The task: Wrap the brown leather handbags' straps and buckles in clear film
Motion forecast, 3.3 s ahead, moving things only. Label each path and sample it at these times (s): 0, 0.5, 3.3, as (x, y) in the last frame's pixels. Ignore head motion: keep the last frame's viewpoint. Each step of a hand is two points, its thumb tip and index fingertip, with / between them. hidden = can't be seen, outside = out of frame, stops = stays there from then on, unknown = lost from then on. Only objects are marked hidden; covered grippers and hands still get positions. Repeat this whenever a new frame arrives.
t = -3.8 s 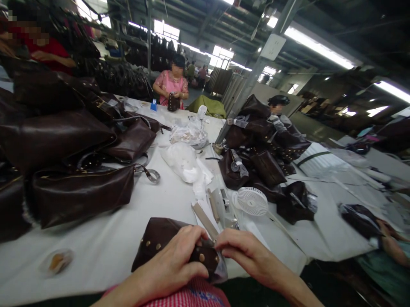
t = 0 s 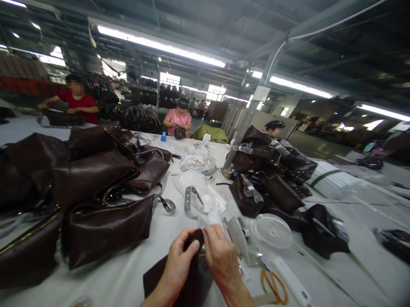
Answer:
brown leather handbag with studded strap: (186, 283) (190, 276) (214, 257)
clear film strap sleeve: (200, 209) (210, 209) (205, 201)
left hand: (199, 243)/(200, 231) (206, 242)/(206, 237) (213, 224)/(205, 222)

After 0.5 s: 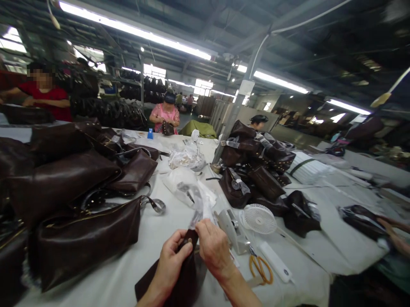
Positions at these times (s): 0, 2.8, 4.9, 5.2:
brown leather handbag with studded strap: (179, 280) (203, 256) (215, 243) (212, 243)
clear film strap sleeve: (197, 207) (193, 200) (195, 198) (195, 196)
left hand: (195, 242)/(194, 237) (201, 223)/(193, 221) (203, 217)/(195, 216) (203, 217)/(198, 215)

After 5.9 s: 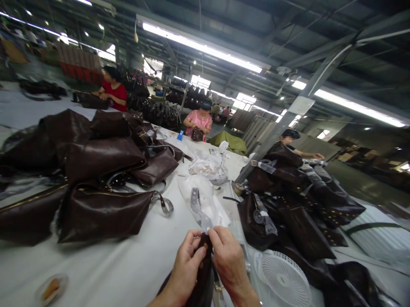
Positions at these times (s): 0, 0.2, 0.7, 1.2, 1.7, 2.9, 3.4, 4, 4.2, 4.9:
brown leather handbag with studded strap: (200, 281) (201, 282) (203, 276) (201, 280) (194, 286) (186, 291) (184, 292) (183, 290) (181, 302) (183, 300)
clear film strap sleeve: (201, 215) (206, 216) (209, 212) (209, 214) (210, 215) (206, 215) (204, 213) (203, 210) (200, 219) (201, 224)
left hand: (210, 247)/(206, 239) (210, 245)/(203, 235) (205, 239)/(207, 232) (201, 236)/(207, 243) (210, 241)/(209, 240) (197, 233)/(196, 245) (191, 235)/(196, 235) (194, 234)/(194, 240) (190, 238)/(192, 244) (187, 246)/(189, 253)
right hand: (213, 238)/(207, 234) (215, 239)/(209, 234) (216, 240)/(210, 234) (214, 243)/(207, 237) (216, 239)/(208, 233) (210, 240)/(202, 241) (210, 238)/(202, 240) (206, 240)/(198, 241) (202, 246)/(195, 246) (213, 232)/(205, 240)

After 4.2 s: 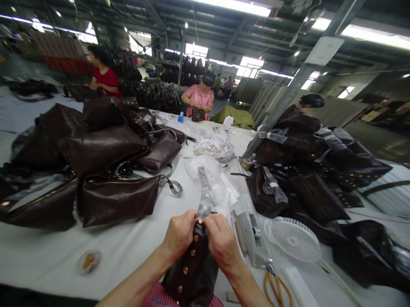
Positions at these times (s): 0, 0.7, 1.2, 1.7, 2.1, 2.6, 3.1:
brown leather handbag with studded strap: (192, 269) (194, 266) (199, 253) (201, 248) (202, 251) (201, 256) (195, 264)
clear film strap sleeve: (205, 196) (206, 201) (215, 194) (216, 193) (210, 200) (204, 199) (203, 206)
left hand: (196, 214)/(199, 219) (194, 221)/(197, 227) (207, 211)/(208, 212) (210, 211)/(209, 214) (198, 220)/(203, 225) (198, 236)/(200, 240) (197, 202)/(201, 213)
right hand: (208, 221)/(202, 221) (218, 207)/(212, 215) (213, 177)/(210, 176) (217, 173)/(215, 173) (215, 182)/(210, 185) (199, 227)/(197, 213) (197, 236)/(194, 215)

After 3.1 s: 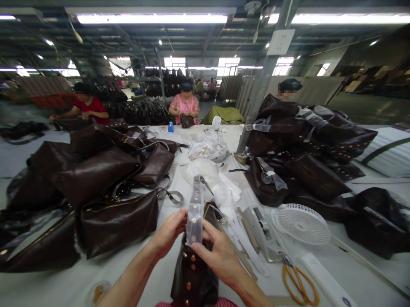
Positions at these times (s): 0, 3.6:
brown leather handbag with studded strap: (194, 275) (159, 257)
clear film strap sleeve: (195, 213) (164, 221)
left hand: (188, 210)/(195, 220) (123, 228)/(123, 222)
right hand: (194, 245)/(188, 224) (218, 216)/(217, 214)

